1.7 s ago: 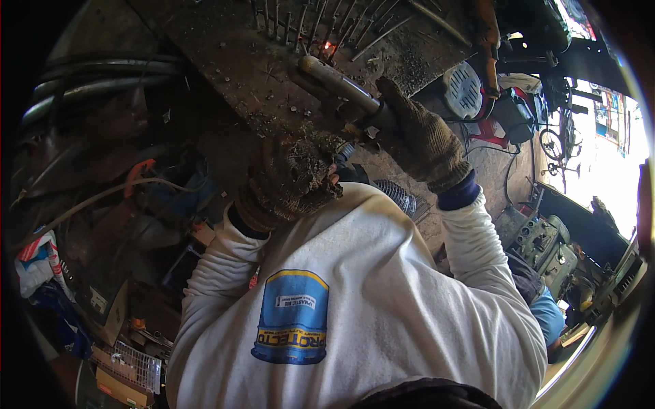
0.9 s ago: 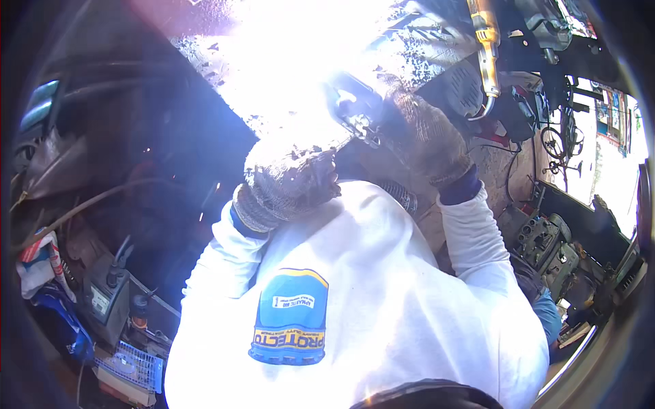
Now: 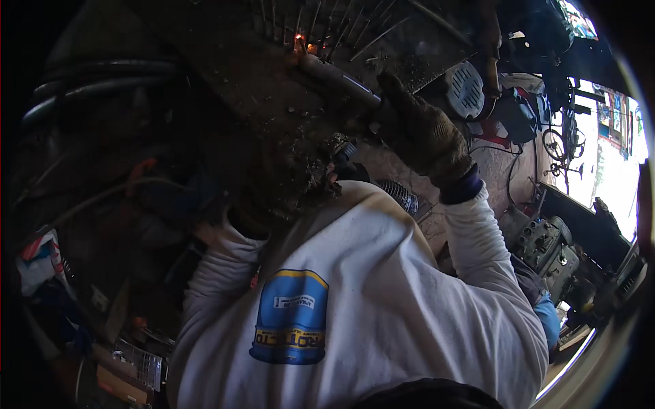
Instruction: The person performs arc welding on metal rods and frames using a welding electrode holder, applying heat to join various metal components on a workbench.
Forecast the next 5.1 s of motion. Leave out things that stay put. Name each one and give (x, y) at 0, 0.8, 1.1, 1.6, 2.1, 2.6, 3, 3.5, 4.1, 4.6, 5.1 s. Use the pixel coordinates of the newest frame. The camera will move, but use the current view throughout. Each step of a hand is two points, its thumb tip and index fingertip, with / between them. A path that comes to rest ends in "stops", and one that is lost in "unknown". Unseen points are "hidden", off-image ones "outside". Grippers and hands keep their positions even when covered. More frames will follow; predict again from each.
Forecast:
welding electrode holder: (348, 92) (342, 87) (332, 100) (344, 89) (343, 86) (334, 88) (327, 90) (334, 83) (333, 79) (339, 86) (325, 85)
left hand: (326, 181)/(324, 162) (327, 193)/(334, 168) (324, 178)/(317, 145) (322, 179)/(319, 160) (322, 184)/(323, 163) (325, 182)/(326, 167) (330, 178)/(320, 144) (334, 192)/(315, 145) (325, 182)/(331, 163) (333, 175)/(337, 162) (331, 179)/(326, 141)
right hand: (380, 130)/(386, 72) (370, 128)/(365, 76) (374, 134)/(374, 81) (378, 129)/(386, 75) (381, 126)/(383, 71) (386, 130)/(381, 96) (361, 135)/(367, 80) (368, 126)/(377, 71) (366, 120)/(377, 64) (372, 123)/(372, 74) (375, 122)/(357, 99)

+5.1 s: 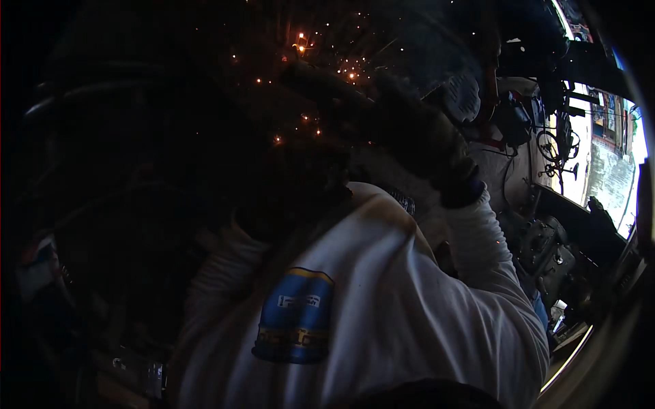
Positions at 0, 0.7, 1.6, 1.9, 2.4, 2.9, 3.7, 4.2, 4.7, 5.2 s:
welding electrode holder: (334, 92) (345, 83) (344, 81) (343, 85) (332, 88) (340, 81) (341, 82) (326, 89) (340, 79) (341, 82)
left hand: (339, 184)/(334, 148) (338, 182)/(334, 155) (336, 176)/(341, 159) (338, 186)/(347, 160) (342, 183)/(327, 147) (336, 180)/(309, 145) (340, 177)/(342, 163) (337, 176)/(329, 146) (333, 180)/(330, 154) (336, 179)/(336, 158)
right hand: (381, 129)/(365, 107) (376, 117)/(385, 71) (384, 116)/(383, 69) (384, 118)/(384, 81) (390, 121)/(376, 89) (379, 119)/(381, 67) (381, 118)/(380, 81) (370, 122)/(375, 77) (375, 115)/(381, 66) (374, 120)/(371, 79)

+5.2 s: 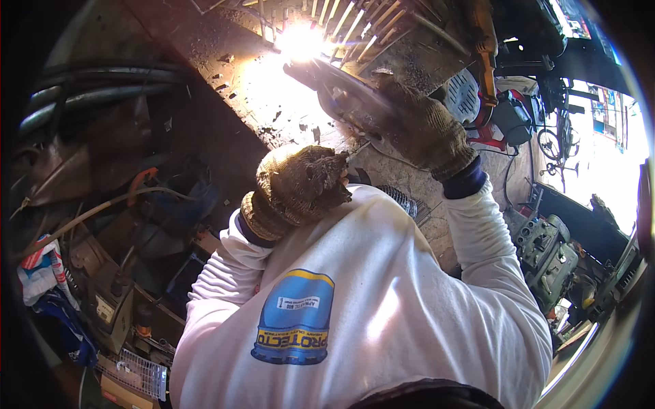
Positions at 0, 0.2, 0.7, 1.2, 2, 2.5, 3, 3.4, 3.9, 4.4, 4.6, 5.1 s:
welding electrode holder: (340, 89) (342, 90) (323, 88) (326, 83) (326, 78) (325, 85) (320, 101) (329, 84) (326, 79) (330, 87) (344, 101) (329, 82)
left hand: (337, 184)/(336, 164) (340, 185)/(344, 170) (344, 187)/(329, 146) (341, 189)/(345, 168) (338, 195)/(340, 169) (332, 193)/(335, 171) (342, 183)/(334, 154) (337, 184)/(341, 165) (334, 184)/(340, 170) (340, 189)/(345, 168) (340, 191)/(341, 170) (339, 195)/(334, 152)
right hand: (373, 126)/(369, 85) (384, 125)/(379, 88) (356, 130)/(361, 84) (354, 120)/(368, 81) (354, 113)/(366, 80) (359, 119)/(350, 95) (359, 134)/(360, 91) (366, 118)/(374, 86) (354, 116)/(369, 82) (367, 119)/(358, 91) (377, 123)/(362, 95) (359, 121)/(358, 88)

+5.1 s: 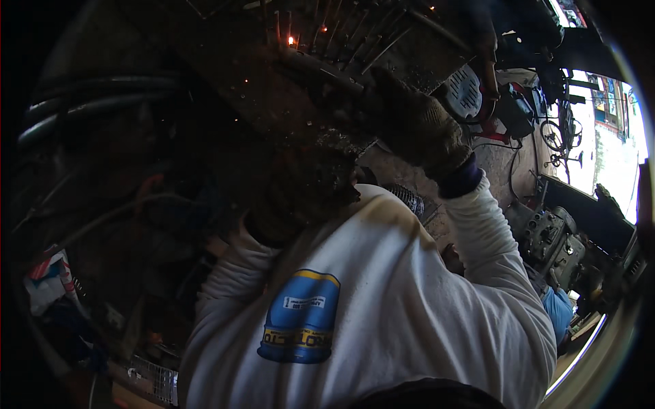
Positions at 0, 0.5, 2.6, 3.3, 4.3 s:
welding electrode holder: (332, 83) (332, 78) (339, 89) (348, 97) (466, 34)
left hand: (348, 195)/(340, 152) (346, 194)/(355, 172) (325, 171)/(338, 164) (341, 169)/(340, 150) (409, 136)/(411, 126)
right hand: (364, 120)/(361, 88) (358, 113)/(370, 76) (362, 115)/(348, 80) (392, 125)/(398, 73) (470, 80)/(468, 37)

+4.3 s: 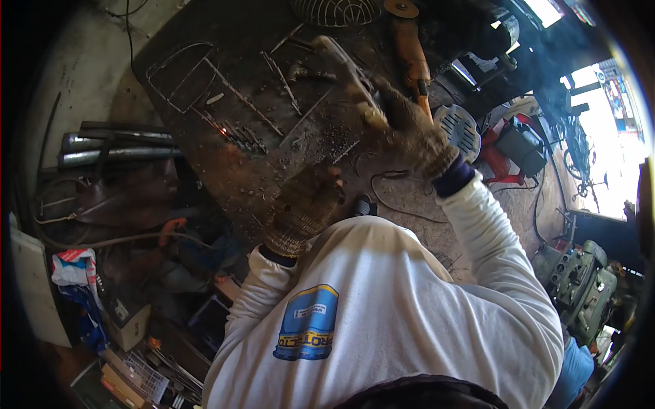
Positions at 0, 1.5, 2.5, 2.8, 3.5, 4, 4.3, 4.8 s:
welding electrode holder: (353, 82) (533, 138) (557, 129) (574, 133) (557, 51) (527, 27) (519, 38) (515, 34)
orange angle grinder: (412, 59) (412, 59) (408, 76) (405, 72) (396, 57) stops
left hand: (335, 192)/(336, 183) (378, 132)/(380, 110) (428, 70)/(402, 45) (422, 69)/(397, 43) outside unknown
right hand: (363, 127)/(365, 82) (517, 154)/(533, 132) (555, 137)/(552, 122) (571, 145)/(563, 129) (567, 74)/(540, 49) (546, 49)/(514, 35) (535, 62)/(513, 54) (536, 59)/(510, 50)

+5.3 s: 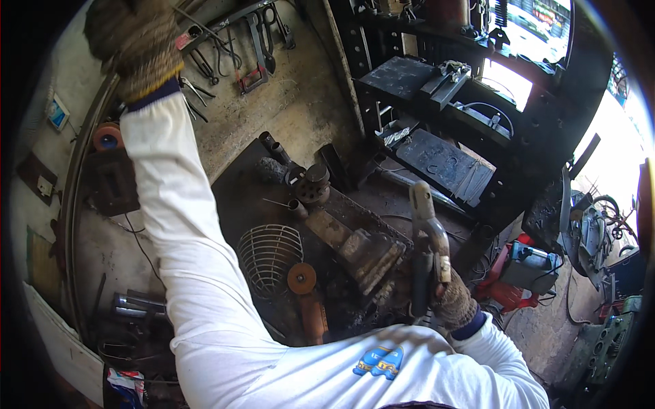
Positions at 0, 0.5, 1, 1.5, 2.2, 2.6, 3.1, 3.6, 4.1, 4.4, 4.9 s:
welding electrode holder: (429, 241) (477, 293) (460, 343) (412, 372) outside outside outside (356, 403) (377, 400) (379, 402) outside
long welding electrode rod: (194, 21) (338, 314) (339, 390) outside outside outside outside outside (272, 376) (285, 353) (253, 385)
left hand: outside (252, 337)/(223, 328) outside/(272, 403) outside outside outside outside outside outside/(270, 404) (228, 404)/(220, 397) (253, 408)/(245, 400)
right hand: (437, 289)/(413, 258) (500, 332)/(449, 291) (482, 375)/(438, 341) (434, 399)/(407, 366) outside outside outside outside/(358, 402) outside/(371, 396) outside/(376, 398) outside

